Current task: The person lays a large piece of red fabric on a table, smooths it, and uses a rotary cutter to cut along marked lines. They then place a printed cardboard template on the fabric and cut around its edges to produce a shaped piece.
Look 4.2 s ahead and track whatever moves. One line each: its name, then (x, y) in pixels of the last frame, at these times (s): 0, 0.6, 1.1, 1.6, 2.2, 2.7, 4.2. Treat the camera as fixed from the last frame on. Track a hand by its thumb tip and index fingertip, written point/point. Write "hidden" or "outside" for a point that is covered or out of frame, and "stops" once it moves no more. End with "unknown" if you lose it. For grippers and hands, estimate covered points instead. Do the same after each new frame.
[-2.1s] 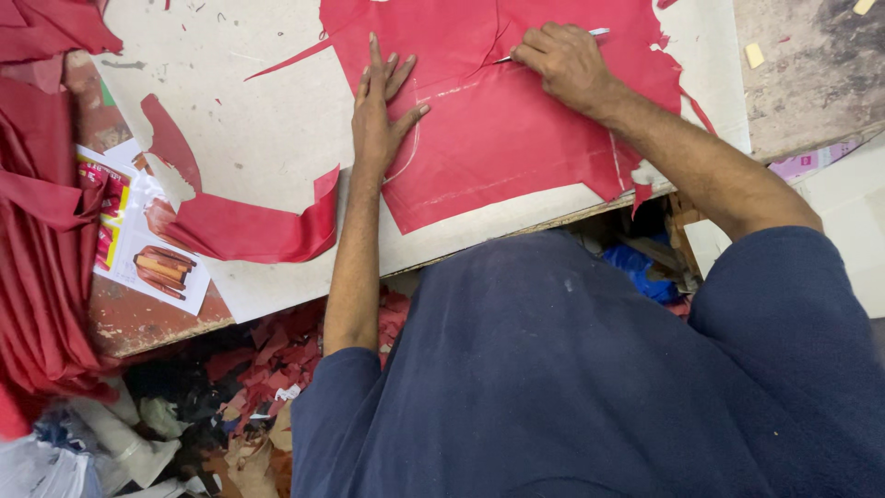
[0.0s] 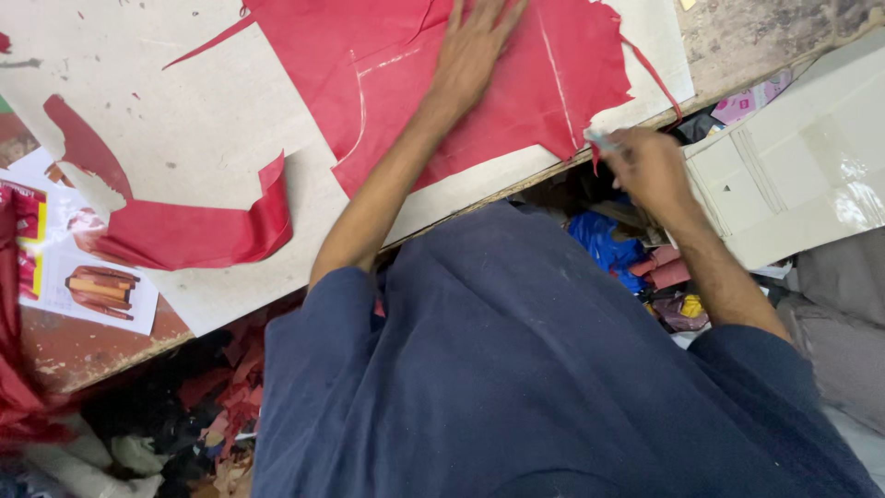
silver cutting knife: (604, 144) (419, 182) (408, 184) (484, 155) (535, 133) (524, 138) (508, 24)
left hand: (483, 65)/(507, 19) (339, 214)/(319, 186) (375, 210)/(359, 186) (366, 216)/(359, 191) (448, 183)/(441, 147) (500, 166)/(477, 103) (414, 152)/(391, 139)
right hand: (609, 146)/(610, 136) (403, 193)/(394, 191) (391, 199)/(383, 195) (464, 167)/(457, 165) (517, 149)/(507, 145) (508, 155)/(502, 150) (517, 28)/(505, 19)

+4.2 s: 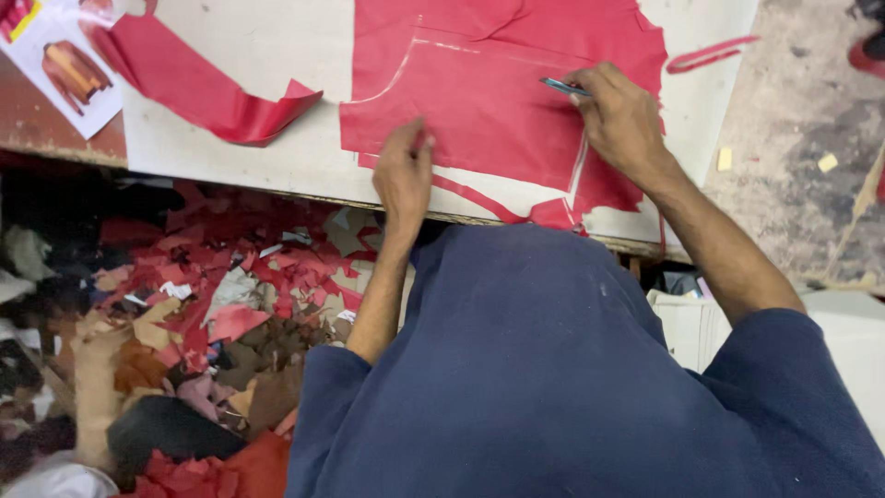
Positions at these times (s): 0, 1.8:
left hand: (430, 144)/(418, 121) (371, 132)/(342, 129)

